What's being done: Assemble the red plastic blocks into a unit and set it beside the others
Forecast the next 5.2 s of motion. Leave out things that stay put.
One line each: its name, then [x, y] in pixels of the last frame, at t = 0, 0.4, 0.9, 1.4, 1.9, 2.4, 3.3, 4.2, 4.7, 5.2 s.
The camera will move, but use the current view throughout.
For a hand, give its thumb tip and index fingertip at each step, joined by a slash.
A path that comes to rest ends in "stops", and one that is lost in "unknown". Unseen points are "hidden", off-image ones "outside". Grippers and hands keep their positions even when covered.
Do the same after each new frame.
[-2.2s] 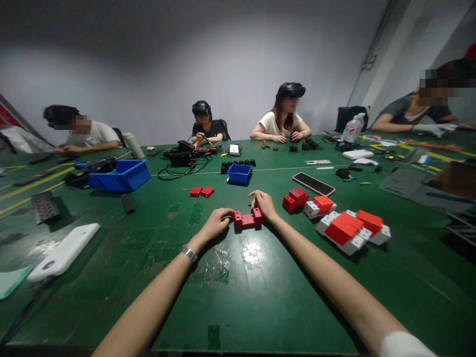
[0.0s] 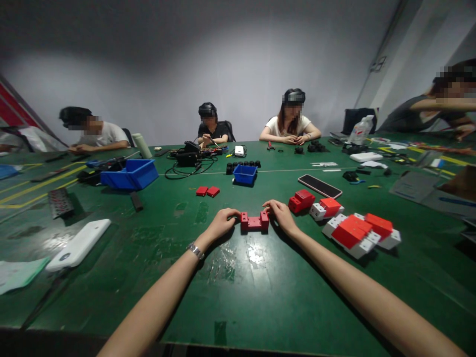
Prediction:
red U-shaped block assembly: [254, 222] [255, 224] [255, 226] [255, 228] [256, 228] [257, 230] stops
left hand: [232, 220]/[242, 218] [232, 220]/[242, 219] [233, 222]/[243, 221] [232, 222]/[243, 222] [232, 223]/[242, 224] [233, 224]/[243, 224] [232, 226]/[245, 227] [233, 227]/[245, 227] [234, 227]/[246, 227] [233, 221]/[243, 221]

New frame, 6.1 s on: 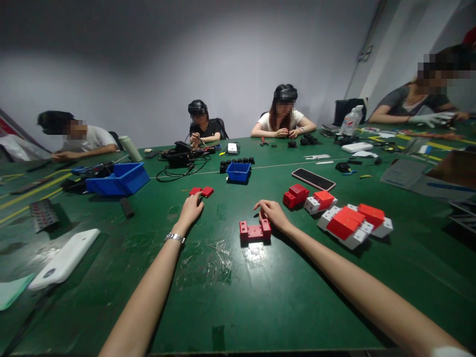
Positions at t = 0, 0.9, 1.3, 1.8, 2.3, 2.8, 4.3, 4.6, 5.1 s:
flat red square block: [207, 191] [207, 194] [209, 195] [209, 196] [210, 196] [209, 197] [211, 201] [212, 201] [215, 201]
left hand: [202, 203]/[203, 194] [202, 204]/[204, 194] [202, 205]/[207, 196] [201, 204]/[205, 195] [201, 204]/[206, 197] [201, 205]/[206, 199] [202, 206]/[208, 202] [202, 207]/[210, 203] [203, 208]/[213, 203]

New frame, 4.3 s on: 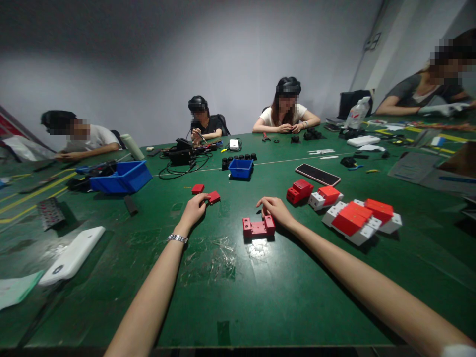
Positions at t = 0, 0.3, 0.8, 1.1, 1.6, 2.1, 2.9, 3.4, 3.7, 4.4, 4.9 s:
left hand: [204, 203]/[211, 198] [205, 203]/[213, 200] [206, 204]/[216, 200] [206, 204]/[216, 200] [216, 205]/[218, 201] stops

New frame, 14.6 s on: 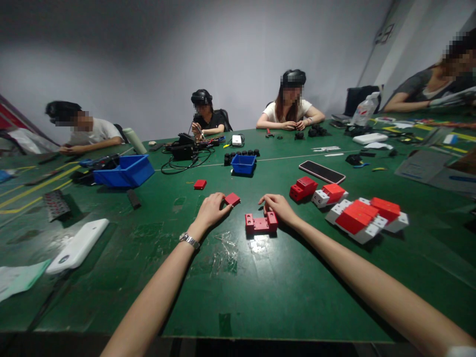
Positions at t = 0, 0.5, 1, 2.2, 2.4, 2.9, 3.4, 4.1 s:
left hand: [232, 205]/[227, 199] [233, 206]/[228, 199] [233, 206]/[229, 199] [235, 207]/[232, 200] [236, 208]/[232, 200] [232, 203]/[232, 200] [230, 204]/[231, 205] [234, 208]/[236, 204]

